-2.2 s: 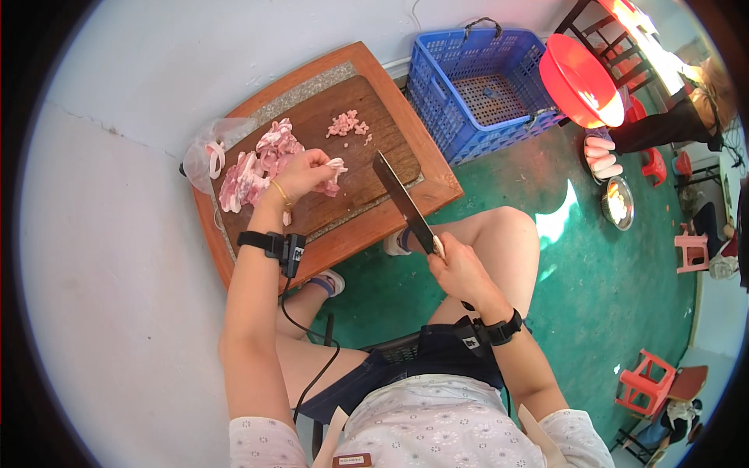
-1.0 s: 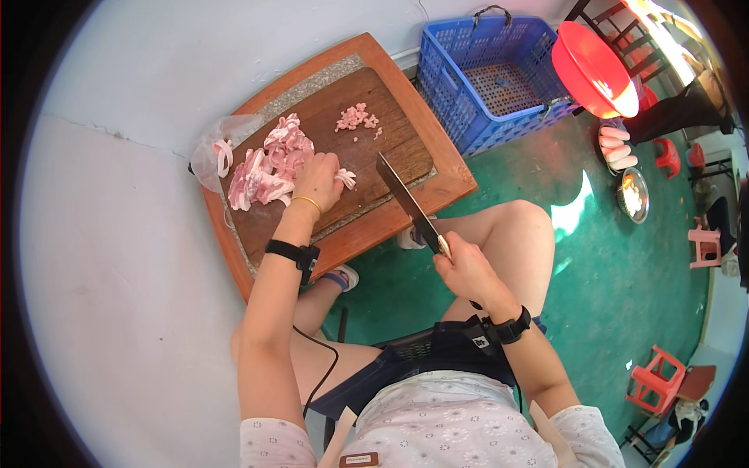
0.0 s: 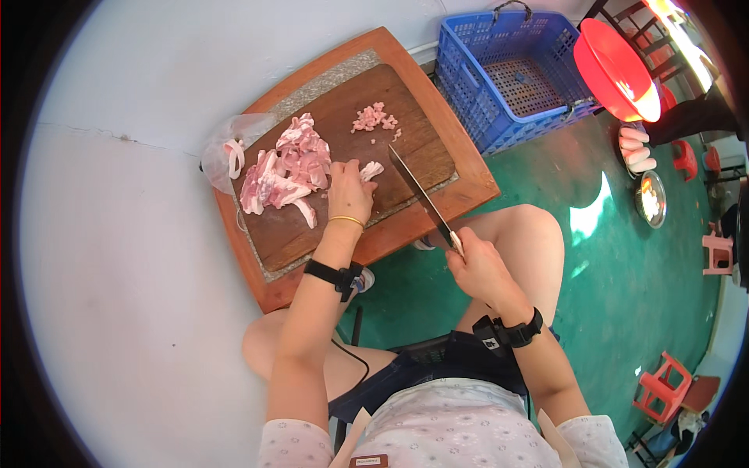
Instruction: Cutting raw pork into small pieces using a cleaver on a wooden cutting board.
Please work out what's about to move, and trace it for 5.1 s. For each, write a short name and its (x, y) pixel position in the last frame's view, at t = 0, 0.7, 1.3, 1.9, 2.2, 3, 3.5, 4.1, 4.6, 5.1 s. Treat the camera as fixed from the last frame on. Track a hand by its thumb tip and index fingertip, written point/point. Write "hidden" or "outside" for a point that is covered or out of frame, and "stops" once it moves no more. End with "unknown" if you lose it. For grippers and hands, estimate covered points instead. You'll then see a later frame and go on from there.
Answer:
steel cleaver: (425, 199) (400, 201) (388, 187) (402, 196) (401, 196) (399, 198) (377, 181) (405, 194) (386, 190) (405, 185)
left hand: (370, 184)/(357, 165) (375, 187)/(373, 174) (375, 184)/(375, 170) (372, 183)/(372, 174) (372, 185)/(374, 173) (374, 183)/(372, 175) (371, 182)/(372, 173) (368, 180)/(366, 174) (370, 184)/(369, 176) (365, 181)/(363, 173)
right hand: (451, 252)/(460, 249) (442, 240)/(451, 233) (433, 222)/(436, 217) (446, 237)/(454, 233) (443, 235)/(449, 231) (443, 239)/(450, 231) (422, 218)/(427, 211) (447, 235)/(456, 229) (432, 226)/(436, 220) (447, 231)/(455, 226)

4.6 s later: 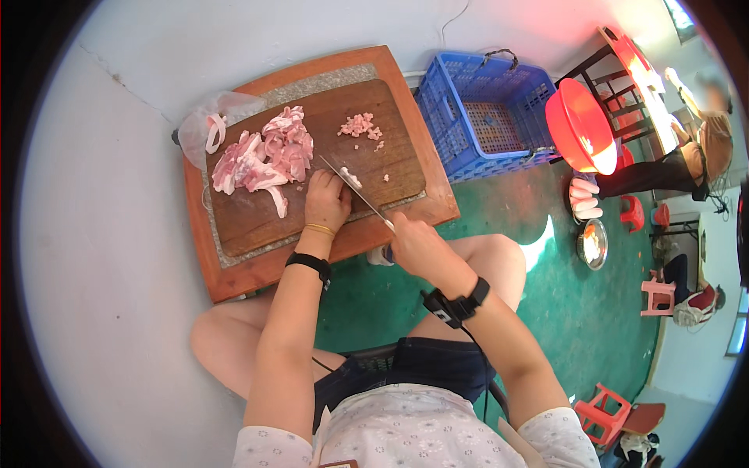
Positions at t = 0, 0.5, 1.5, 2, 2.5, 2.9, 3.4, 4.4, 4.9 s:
steel cleaver: (359, 195) (379, 194) (360, 205) (363, 206) (342, 187) (373, 188) (359, 208) (367, 191) (361, 203)
right hand: (396, 235)/(401, 231) (410, 242)/(418, 238) (398, 244)/(403, 240) (402, 248)/(409, 246) (380, 225)/(384, 222) (403, 237)/(410, 232) (396, 249)/(404, 245) (400, 236)/(406, 232) (396, 243)/(401, 239)

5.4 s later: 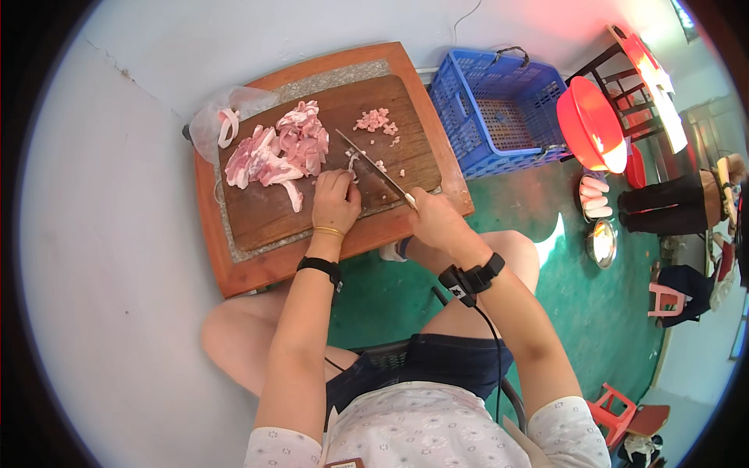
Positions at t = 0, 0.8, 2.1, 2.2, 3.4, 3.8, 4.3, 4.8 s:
steel cleaver: (378, 171) (385, 172) (386, 186) (385, 186) (367, 205) (354, 188) (385, 191) (367, 204)
bunch of raw pork strips: (352, 168) (346, 166) (344, 183) (344, 183) (349, 184) (343, 178) (350, 176) (347, 186)
left hand: (349, 185)/(350, 176) (349, 167)/(342, 153) (326, 171)/(329, 169) (326, 171)/(329, 169) (348, 192)/(350, 178) (349, 191)/(350, 177) (349, 186)/(351, 179) (347, 192)/(348, 180)
right hand: (413, 213)/(419, 209) (425, 218)/(429, 215) (422, 233)/(428, 229) (421, 233)/(428, 230) (406, 248)/(412, 246) (393, 227)/(396, 223) (416, 243)/(424, 238) (405, 246)/(413, 241)

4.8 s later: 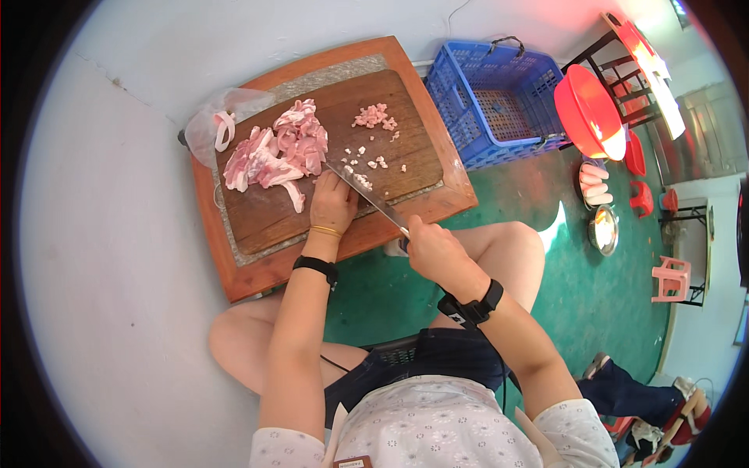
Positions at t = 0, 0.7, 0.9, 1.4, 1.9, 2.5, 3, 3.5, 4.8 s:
steel cleaver: (371, 200) (386, 192) (377, 195) (369, 197) (379, 200) (370, 203) (379, 203) (367, 203) (368, 204)

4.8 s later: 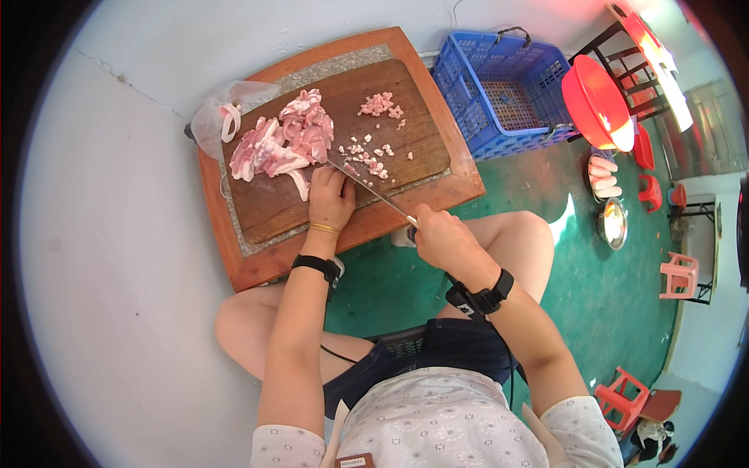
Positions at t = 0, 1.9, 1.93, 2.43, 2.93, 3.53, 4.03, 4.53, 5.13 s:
steel cleaver: (373, 193) (388, 187) (389, 183) (368, 193) (374, 191) (372, 195) (362, 194) (372, 196) (355, 190)
right hand: (420, 232)/(427, 226) (426, 228)/(431, 221) (427, 225)/(432, 219) (419, 230)/(425, 226) (423, 229)/(425, 221) (421, 233)/(427, 229) (412, 231)/(414, 223) (421, 237)/(427, 233) (405, 228)/(408, 222)

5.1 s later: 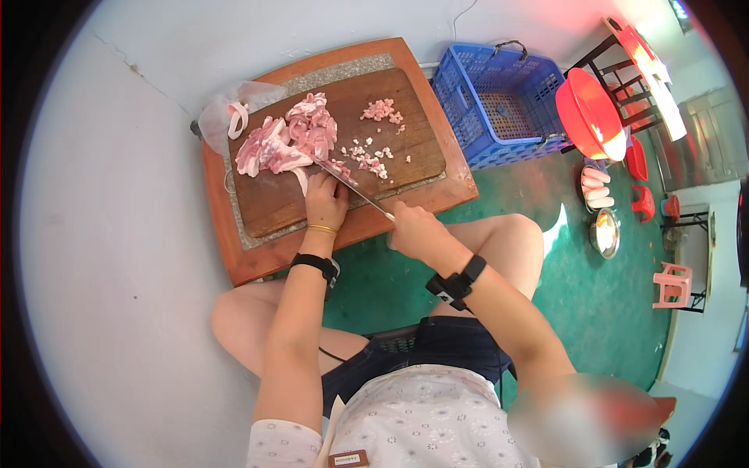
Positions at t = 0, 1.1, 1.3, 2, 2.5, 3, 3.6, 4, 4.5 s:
steel cleaver: (355, 190) (348, 188) (371, 198) (393, 189) (373, 194) (378, 194) (364, 189) (387, 175) (406, 165)
left hand: (340, 184)/(340, 178) (338, 184)/(338, 177) (334, 182)/(333, 174) (347, 181)/(346, 177) (343, 181)/(344, 174) (339, 181)/(337, 168) (307, 175)/(306, 166) (332, 178)/(334, 163) (344, 180)/(343, 168)
right hand: (401, 228)/(404, 222) (395, 226)/(398, 218) (420, 234)/(424, 225) (433, 230)/(436, 227) (414, 235)/(418, 233) (425, 233)/(429, 228) (409, 230)/(415, 225) (424, 214)/(426, 209) (443, 207)/(442, 199)

